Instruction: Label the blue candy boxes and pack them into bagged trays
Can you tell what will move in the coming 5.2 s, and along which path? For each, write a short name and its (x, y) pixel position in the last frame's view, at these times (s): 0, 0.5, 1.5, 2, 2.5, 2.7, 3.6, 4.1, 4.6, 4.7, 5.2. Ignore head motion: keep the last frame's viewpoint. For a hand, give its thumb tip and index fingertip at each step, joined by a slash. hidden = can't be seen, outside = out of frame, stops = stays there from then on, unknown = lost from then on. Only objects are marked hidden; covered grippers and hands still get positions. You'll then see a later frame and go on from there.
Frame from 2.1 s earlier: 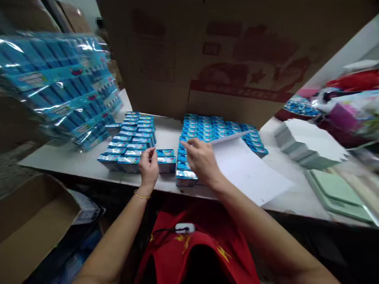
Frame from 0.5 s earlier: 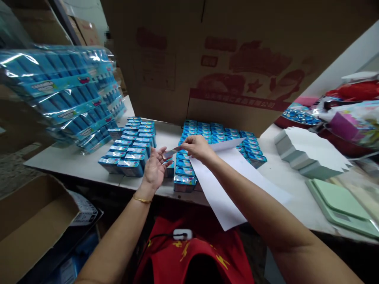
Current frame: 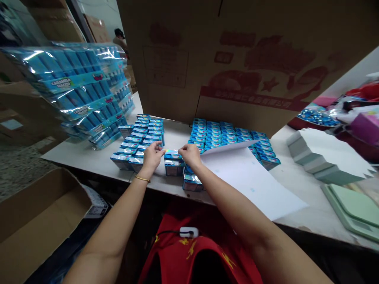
holographic sticker sheet with white backing: (249, 177) (249, 177) (249, 177) (249, 177) (234, 184) (228, 173) (277, 196) (265, 179) stops
pair of blue candy boxes: (174, 163) (174, 163) (153, 176) (131, 150) (114, 130) (121, 134) stops
holographic label strip: hidden hidden hidden hidden hidden hidden hidden (264, 160) (204, 166) (199, 166) (191, 167)
left hand: (166, 151)/(163, 143) (162, 154)/(164, 148) (152, 185)/(155, 159) unknown
right hand: (180, 151)/(179, 152) (178, 154)/(177, 155) (193, 168)/(183, 165) (227, 185)/(216, 176) (232, 145)/(227, 138) (242, 152)/(234, 149) (251, 165)/(243, 161) (275, 163)/(270, 166) (215, 165)/(214, 168) (206, 162)/(205, 165) (200, 166)/(198, 169)

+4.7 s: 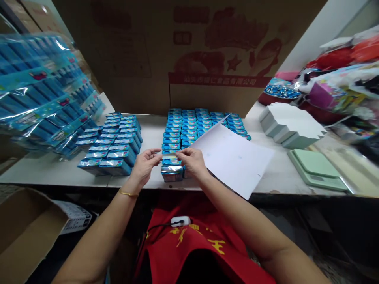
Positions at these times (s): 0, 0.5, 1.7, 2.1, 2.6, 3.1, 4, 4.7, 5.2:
holographic sticker sheet with white backing: (234, 158) (234, 158) (229, 154) (227, 164) (225, 168) (234, 155) (234, 155) (235, 155) (238, 162)
holographic label strip: hidden hidden hidden hidden (203, 134) (166, 150) (170, 153) stops
left hand: (164, 154)/(162, 150) (161, 157)/(160, 154) (204, 141)/(201, 141) (202, 140)/(201, 137) (192, 132)/(195, 134) (159, 151)/(156, 146) (158, 148)/(157, 145) (211, 141)/(211, 137) (211, 144)/(212, 138)
right hand: (176, 151)/(176, 155) (175, 157)/(174, 160) (221, 150)/(213, 147) (212, 135)/(205, 132) (213, 131)/(211, 136) (173, 146)/(173, 150) (184, 147)/(178, 143) (225, 143)/(218, 139) (224, 137)/(219, 136)

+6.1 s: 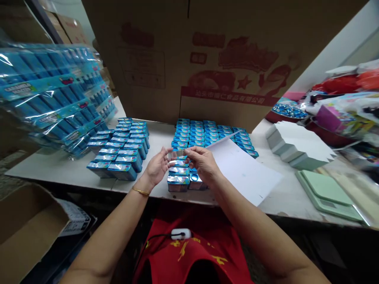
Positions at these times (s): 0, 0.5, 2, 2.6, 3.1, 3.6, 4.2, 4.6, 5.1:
holographic sticker sheet with white backing: (243, 170) (243, 170) (244, 174) (247, 177) (243, 168) (243, 168) (243, 168) (235, 174) (238, 178)
holographic label strip: hidden hidden hidden hidden (201, 140) (174, 145) (175, 149) hidden hidden
left hand: (166, 147)/(173, 149) (168, 153)/(165, 148) (219, 153)/(219, 150) (217, 154)/(219, 148) (181, 135)/(189, 138) (166, 143)/(165, 140) (166, 151)/(166, 147) (192, 134)/(193, 138) (224, 152)/(227, 147)
right hand: (185, 150)/(186, 153) (181, 151)/(180, 154) (230, 164)/(219, 158) (240, 146)/(235, 147) (210, 134)/(209, 137) (181, 143)/(179, 145) (182, 152)/(180, 155) (225, 139)/(221, 139) (239, 152)/(230, 146)

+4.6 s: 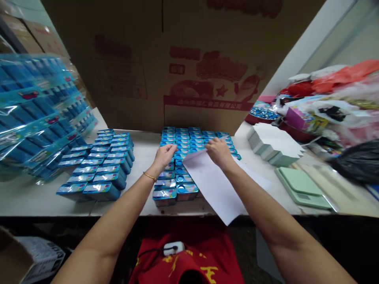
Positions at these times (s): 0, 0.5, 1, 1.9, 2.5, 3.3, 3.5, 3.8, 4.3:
holographic sticker sheet with white backing: (220, 183) (224, 187) (222, 182) (222, 174) (222, 174) (213, 173) (222, 178) (223, 186) (225, 184)
holographic label strip: hidden hidden (218, 156) (162, 150) (164, 154) hidden hidden hidden hidden
left hand: (176, 145)/(178, 148) (209, 161)/(211, 155) (201, 160)/(206, 158) (156, 149)/(153, 145) (158, 153)/(156, 150) (196, 152)/(193, 156) (207, 155)/(207, 153) (210, 158)/(214, 152) (199, 156)/(200, 152)
right hand: (209, 147)/(206, 147) (223, 161)/(214, 154) (224, 153)/(220, 156) (168, 147)/(167, 149) (170, 152)/(168, 152) (210, 159)/(204, 155) (217, 166)/(207, 163) (220, 150)/(213, 146) (216, 137)/(214, 140)

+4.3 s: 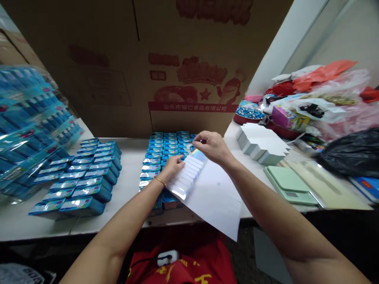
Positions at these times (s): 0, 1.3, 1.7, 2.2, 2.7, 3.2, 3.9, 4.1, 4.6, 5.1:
holographic sticker sheet with white backing: (208, 189) (201, 178) (201, 178) (201, 178) (228, 196) (253, 214) (205, 255) outside outside (147, 231)
holographic label strip: (191, 150) (150, 155) (150, 156) (152, 156) hidden hidden hidden hidden hidden hidden
left hand: (184, 162)/(186, 157) (145, 155)/(145, 149) (146, 155)/(146, 151) (139, 154)/(141, 152) (186, 164)/(186, 169) (213, 204)/(225, 201) (196, 248)/(194, 214) (202, 281)/(210, 257) (174, 235)/(175, 236) (157, 193)/(157, 202)
right hand: (194, 143)/(193, 146) (157, 154)/(156, 155) (158, 155)/(157, 154) (178, 147)/(170, 143) (209, 167)/(204, 160) (241, 177)/(239, 161) (231, 231)/(231, 230) outside (198, 240)/(187, 228) (169, 199)/(158, 190)

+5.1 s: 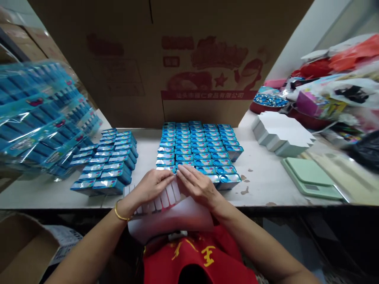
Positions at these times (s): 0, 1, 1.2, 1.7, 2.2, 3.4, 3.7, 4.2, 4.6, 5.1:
holographic sticker sheet with white backing: (169, 207) (169, 170) (168, 166) (171, 173) (159, 175) (159, 175) (159, 175) (145, 198) (157, 171) (164, 175)
holographic label strip: hidden (173, 134) (177, 136) (167, 130) (164, 137) (164, 139) (166, 141) hidden hidden hidden
left hand: (174, 177)/(174, 184) (166, 150)/(171, 154) (171, 152)/(175, 149) (177, 158)/(181, 158) (159, 136)/(158, 137) (161, 138)/(159, 137) (161, 142)/(162, 140) (162, 183)/(156, 193) (166, 153)/(161, 158) (171, 146)/(166, 151)
right hand: (185, 182)/(175, 174) (176, 123)/(177, 127) (176, 125)/(177, 129) (173, 123)/(174, 126) (169, 132)/(171, 135) (169, 137)/(170, 138) (175, 140)/(172, 142) (163, 200)/(155, 179) (175, 143)/(168, 142) (174, 148)/(171, 148)

